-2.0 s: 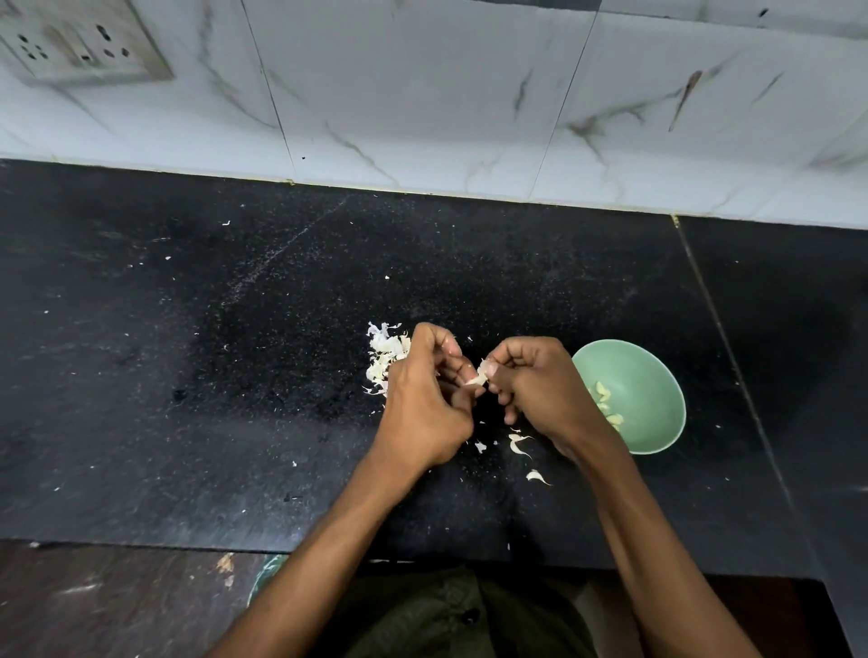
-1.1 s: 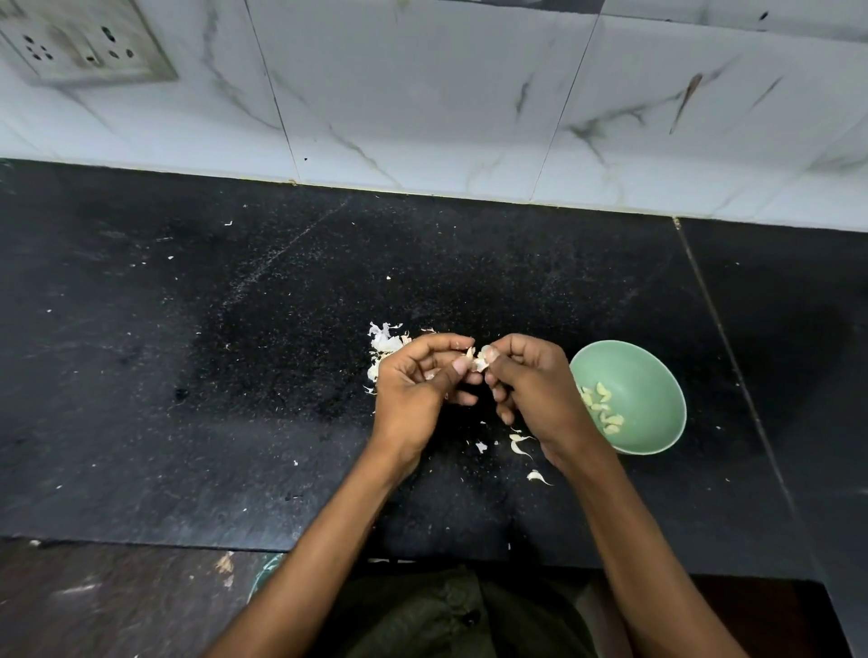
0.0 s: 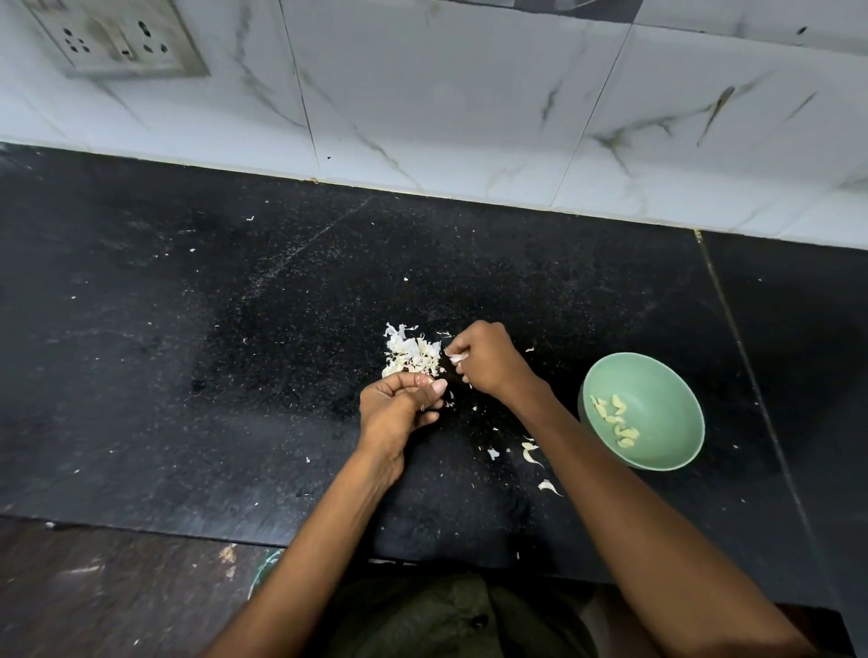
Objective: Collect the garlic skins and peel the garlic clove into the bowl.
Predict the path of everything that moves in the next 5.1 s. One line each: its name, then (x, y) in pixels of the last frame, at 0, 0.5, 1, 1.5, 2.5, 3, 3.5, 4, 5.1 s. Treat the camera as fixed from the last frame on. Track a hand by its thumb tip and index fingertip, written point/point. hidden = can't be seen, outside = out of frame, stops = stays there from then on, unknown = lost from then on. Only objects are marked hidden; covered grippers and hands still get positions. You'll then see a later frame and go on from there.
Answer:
right hand: (465, 363)/(451, 357) (468, 365)/(449, 356) (448, 347)/(466, 361) (464, 366)/(447, 366) (465, 349)/(449, 361) (465, 371)/(442, 343) (450, 348)/(475, 370) (437, 360)/(435, 361) (480, 361)/(478, 357)

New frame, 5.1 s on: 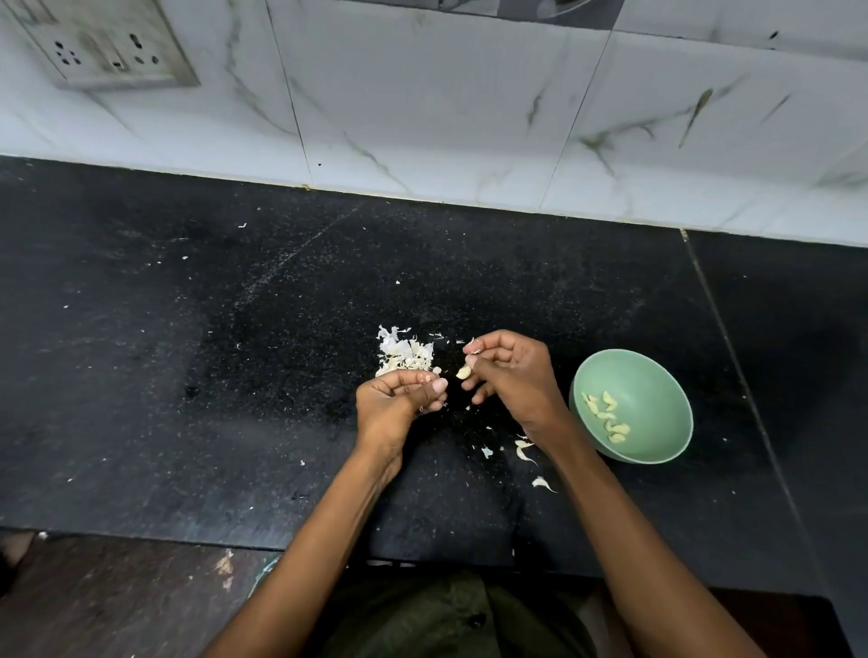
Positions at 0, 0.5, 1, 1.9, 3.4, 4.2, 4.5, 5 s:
small garlic clove: (540, 483) (540, 483) (540, 483) hidden hidden (473, 411) (469, 417) (472, 400)
left hand: (444, 388)/(436, 381) (466, 406)/(475, 400) (453, 396)/(473, 385) (470, 420)/(476, 407) (443, 442)/(458, 404) (464, 412)/(472, 419) (458, 419)/(465, 420) (457, 422)/(483, 410)
right hand: (472, 360)/(470, 356) (637, 393)/(625, 382) (584, 383)/(578, 377) (537, 465)/(534, 438) (539, 469)/(526, 455) (465, 420)/(474, 414) (457, 419)/(468, 419) (473, 404)/(476, 412)

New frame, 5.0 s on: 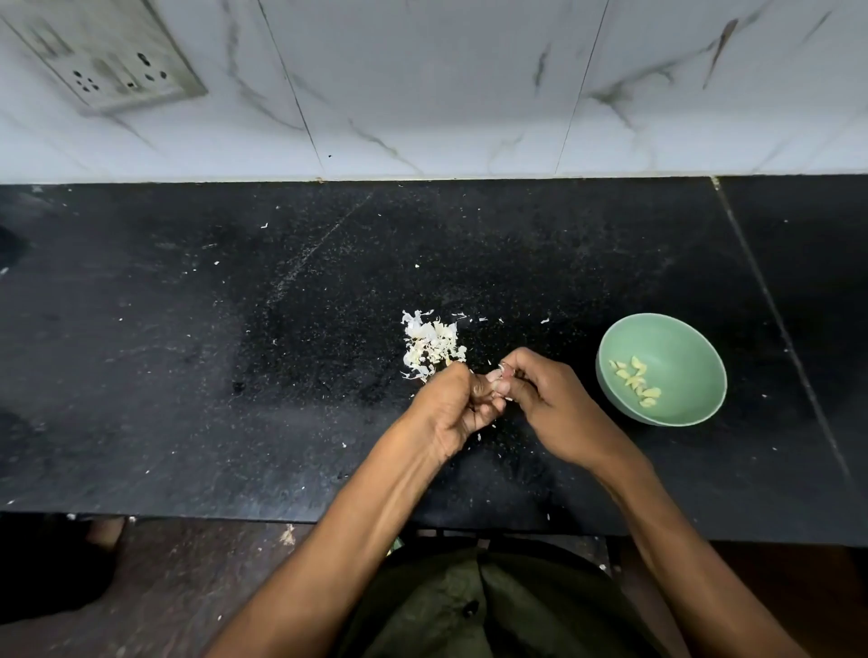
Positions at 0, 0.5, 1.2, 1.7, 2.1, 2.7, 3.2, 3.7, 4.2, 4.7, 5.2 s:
small garlic clove: (495, 377) (515, 379) (518, 364) (515, 328) (525, 327) (524, 331) (517, 314) (515, 323) (516, 329) (511, 331) (513, 325)
left hand: (482, 399)/(506, 386) (500, 405)/(524, 386) (503, 374)/(525, 365) (499, 324)/(502, 320) (499, 327)/(514, 324) (490, 333)/(507, 332) (495, 314)/(500, 310) (501, 314)/(511, 320) (511, 314)/(516, 312) (510, 315)/(516, 318) (512, 309)/(521, 307)
right hand: (496, 381)/(499, 389) (513, 377)/(521, 385) (532, 369)/(525, 366) (528, 331)/(521, 332) (528, 336)/(518, 339) (523, 338)/(515, 343) (522, 321)/(511, 323) (524, 326)/(520, 317) (520, 330)/(514, 331) stops

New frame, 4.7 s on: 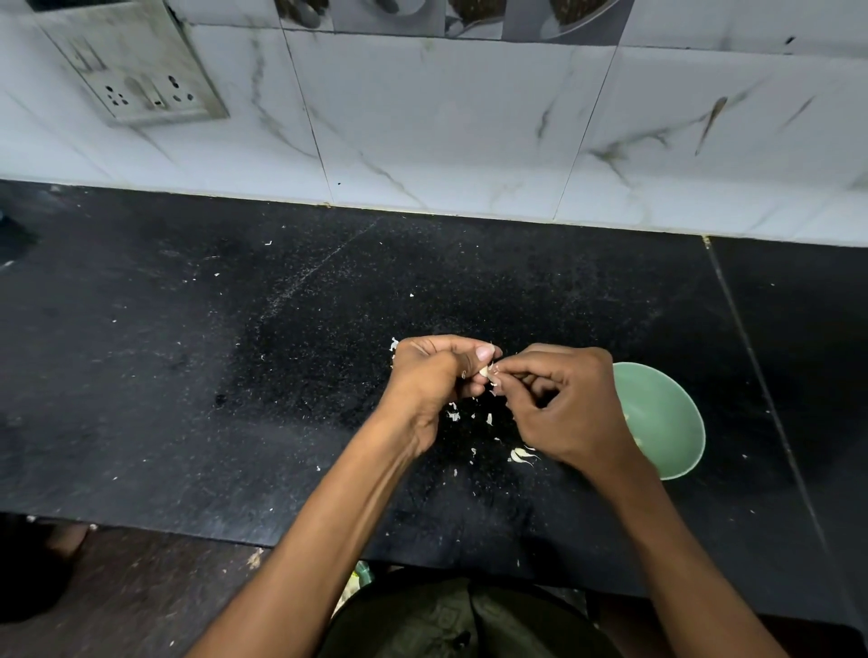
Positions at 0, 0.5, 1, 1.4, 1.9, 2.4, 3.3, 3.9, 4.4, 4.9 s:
small garlic clove: (486, 370) (488, 365) (496, 349) (485, 354) (477, 354) (474, 351) (471, 344) (475, 358) (476, 370) (477, 374)
papery white garlic skin: hidden hidden (510, 335) (515, 328) (487, 357) (482, 349) (493, 350) hidden hidden hidden
left hand: (490, 353)/(496, 357) (493, 348)/(500, 347) (498, 334)/(508, 332) (481, 340)/(488, 337) (471, 336)/(479, 337) (471, 334)/(479, 334) (463, 334)/(468, 329) (468, 347)/(480, 356) (466, 354)/(472, 377) (478, 366)/(473, 383)
right hand: (497, 370)/(491, 369) (502, 368)/(494, 364) (519, 336)/(512, 341) (527, 325)/(516, 328) (484, 353)/(479, 359) (480, 348)/(476, 351) (491, 346)/(500, 372) (479, 359)/(484, 377) (486, 374)/(490, 386) (476, 369)/(488, 401)

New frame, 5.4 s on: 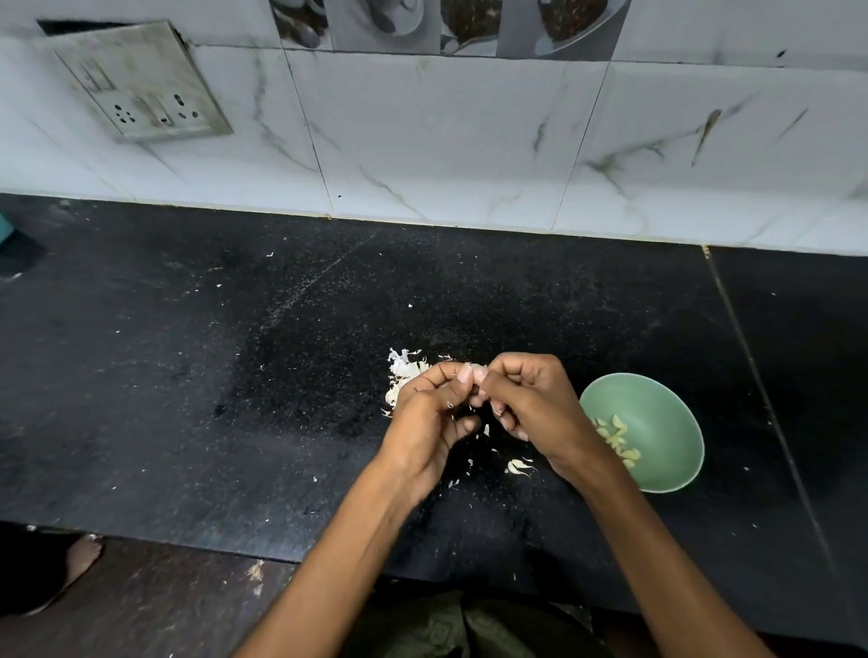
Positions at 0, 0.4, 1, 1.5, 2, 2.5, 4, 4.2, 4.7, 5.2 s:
small garlic clove: (473, 374) (470, 375) (472, 370) (472, 361) (470, 355) (468, 369) (473, 376) (473, 384) (475, 382) (476, 369)
papery white garlic skin: hidden (486, 361) (491, 357) (488, 358) (504, 352) (488, 366) (493, 362) (471, 369) (479, 367) (484, 354)
left hand: (476, 375)/(484, 377) (479, 383)/(488, 384) (474, 384)/(489, 370) (472, 372)/(479, 363) (462, 348)/(469, 348) (461, 352)/(458, 360) (478, 381)/(471, 357) (483, 392)/(436, 363) (475, 392)/(465, 379) (474, 378)/(469, 359)
right hand: (475, 369)/(483, 397) (472, 370)/(481, 380) (479, 363)/(490, 370) (495, 351)/(493, 357) (507, 347)/(512, 355) (493, 362)/(480, 349) (494, 358)/(493, 367) (470, 370)/(473, 384) (479, 361)/(477, 385) (481, 351)/(471, 374)

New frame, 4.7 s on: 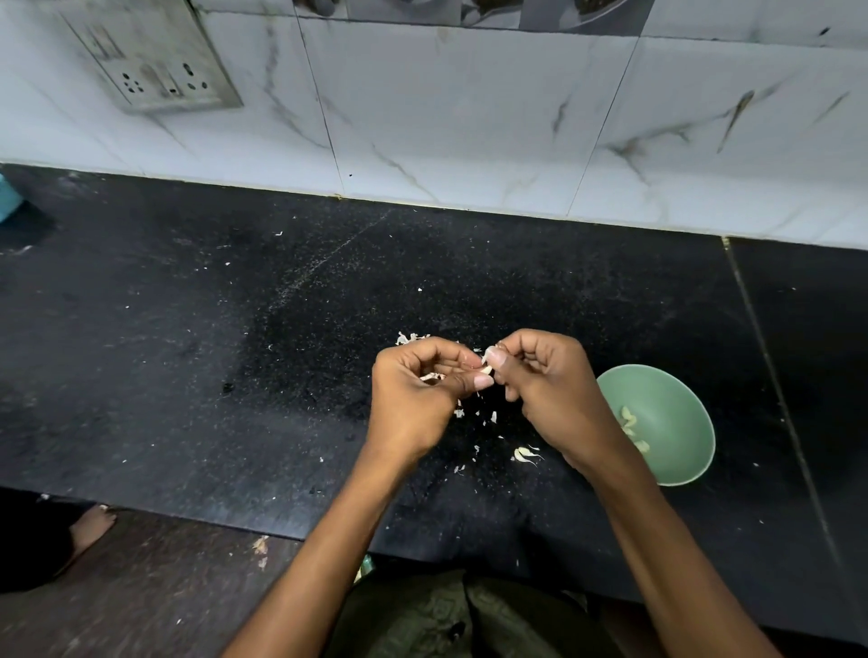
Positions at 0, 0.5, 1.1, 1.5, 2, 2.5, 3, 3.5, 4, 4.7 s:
small garlic clove: (487, 369) (488, 356) (481, 351) (486, 353) (472, 354) (476, 369) (478, 372) (489, 364) (476, 356) (478, 364)
papery white garlic skin: (491, 354) (497, 341) (500, 334) (502, 336) (490, 339) hidden hidden hidden hidden hidden
left hand: (486, 379)/(477, 366) (487, 365)/(482, 345) (492, 363)/(483, 339) (483, 362)/(482, 341) (467, 354)/(459, 346) (474, 362)/(464, 351) (477, 369)/(468, 358) (486, 369)/(483, 356) (474, 359)/(463, 352) (473, 364)/(460, 352)
right hand: (491, 348)/(489, 372) (494, 338)/(483, 361) (506, 342)/(494, 343) (514, 340)/(500, 344) (502, 335)/(492, 338) (486, 368)/(484, 371) (483, 375)/(481, 387) (497, 366)/(494, 375) (476, 361)/(478, 372) (480, 365)/(474, 378)

